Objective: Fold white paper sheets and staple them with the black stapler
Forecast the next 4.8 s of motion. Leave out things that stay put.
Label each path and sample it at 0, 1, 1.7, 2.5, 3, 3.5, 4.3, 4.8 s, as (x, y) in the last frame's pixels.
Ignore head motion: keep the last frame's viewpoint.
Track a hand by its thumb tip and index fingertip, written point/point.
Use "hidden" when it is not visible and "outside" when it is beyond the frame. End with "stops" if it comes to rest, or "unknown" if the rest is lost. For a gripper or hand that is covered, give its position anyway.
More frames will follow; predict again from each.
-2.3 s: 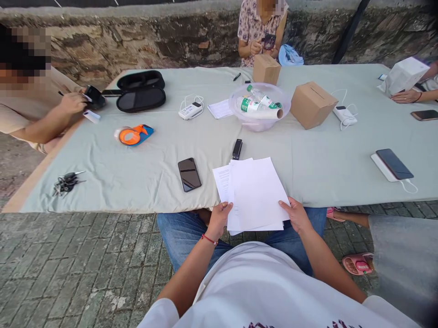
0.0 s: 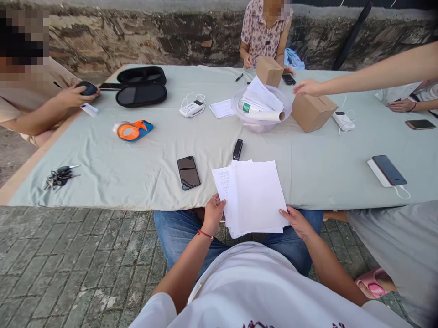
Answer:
right hand: (279, 210)/(276, 208) (282, 208)/(278, 204) (283, 201)/(281, 195) (279, 201)/(278, 198) (283, 200)/(282, 199) (278, 197)/(277, 194) (274, 203)/(273, 200) (269, 203)/(269, 202)

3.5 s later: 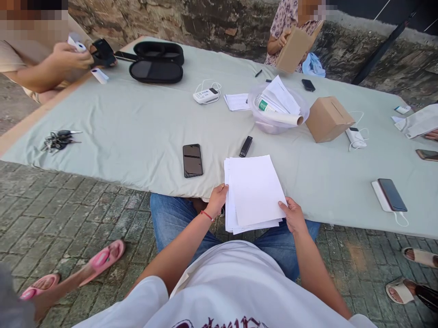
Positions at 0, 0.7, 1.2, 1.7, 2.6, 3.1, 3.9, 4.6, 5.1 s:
stack of white paper sheets: (255, 193) (252, 194) (249, 194) (269, 181) (266, 185) (260, 173) (253, 213) (252, 213) (260, 213)
left hand: (231, 184)/(232, 188) (229, 183)/(230, 189) (233, 185)/(233, 185) (236, 178)/(239, 175) (244, 172)/(248, 164) unknown
right hand: (279, 202)/(278, 199) (275, 207)/(273, 204) (269, 206)/(269, 205) (278, 199)/(278, 185) (275, 175)/(269, 167) (288, 181)/(281, 175) (277, 233)/(271, 231) (271, 232)/(266, 229) (282, 178)/(278, 174)

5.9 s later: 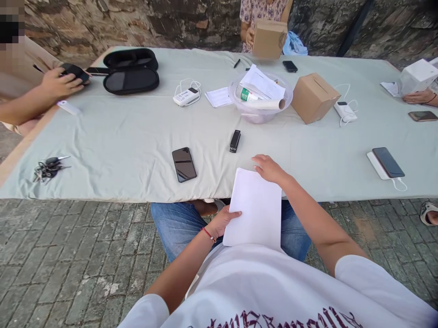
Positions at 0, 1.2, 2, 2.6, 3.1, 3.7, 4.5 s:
left hand: (244, 214)/(244, 209) (244, 210)/(245, 208) (243, 200)/(246, 204) (236, 198)/(239, 200) (241, 201)/(245, 200) (242, 203)/(245, 204) (238, 201)/(242, 201)
right hand: (256, 167)/(252, 159) (245, 171)/(240, 169) (245, 171)/(240, 169) (284, 183)/(281, 193) (276, 200)/(269, 200) (271, 214)/(266, 213) (271, 212)/(267, 212)

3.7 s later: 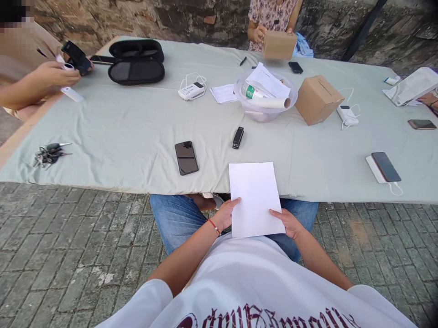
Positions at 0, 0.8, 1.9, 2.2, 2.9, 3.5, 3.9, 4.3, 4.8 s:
stack of white paper sheets: (255, 199) (254, 199) (255, 202) (255, 202) (261, 202) (251, 193) (246, 192) stops
left hand: (242, 199)/(244, 200) (238, 196)/(242, 197) (246, 197)/(248, 193) (247, 198)/(249, 192) (252, 198)/(254, 193) (238, 204)/(239, 203) (234, 203)/(236, 201) stops
right hand: (269, 211)/(265, 210) (270, 209)/(266, 209) (266, 164)/(264, 171) (272, 168)/(267, 169) (250, 161)/(246, 162) (251, 157)/(253, 162) (278, 170)/(273, 170) (267, 173)/(265, 169) (266, 167)/(265, 164)

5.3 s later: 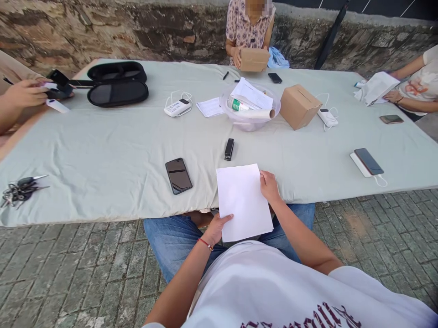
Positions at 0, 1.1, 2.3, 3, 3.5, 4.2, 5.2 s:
stack of white paper sheets: (244, 201) (246, 201) (244, 203) (244, 205) (245, 206) (246, 210) (246, 206)
left hand: (234, 215)/(235, 212) (234, 212)/(236, 210) (231, 210)/(234, 211) (229, 211)/(233, 212) (230, 211)/(235, 213) (230, 215)/(235, 214) (234, 186)/(237, 187)
right hand: (263, 175)/(259, 172) (265, 173)/(262, 176) (253, 169)/(248, 168) (232, 172)/(228, 175) (238, 172)/(234, 173) (231, 175)/(227, 175) (240, 165)/(239, 169)

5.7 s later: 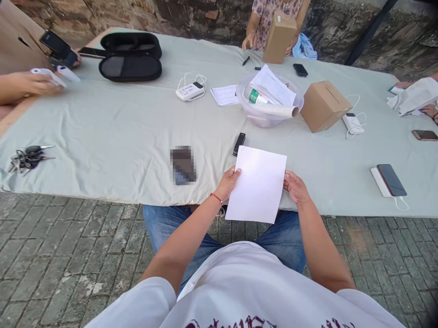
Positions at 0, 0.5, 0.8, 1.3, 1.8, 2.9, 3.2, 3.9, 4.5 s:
stack of white paper sheets: (257, 184) (261, 186) (259, 187) (258, 186) (257, 187) (275, 163) (277, 158) (259, 193) (256, 194)
left hand: (243, 169)/(244, 172) (241, 168)/(243, 169) (239, 162)/(242, 165) (240, 164)/(242, 163) (240, 164)/(243, 163) (252, 157)/(250, 140) (252, 159)/(254, 159) (249, 175)/(249, 178) (248, 175)/(250, 180)
right hand: (285, 175)/(280, 172) (281, 178)/(277, 177) (280, 177)/(275, 177) (278, 176)/(273, 174) (263, 154)/(258, 147) (289, 173)/(288, 166) (283, 171)/(279, 168) (284, 161)/(284, 155) (251, 153)/(251, 158)

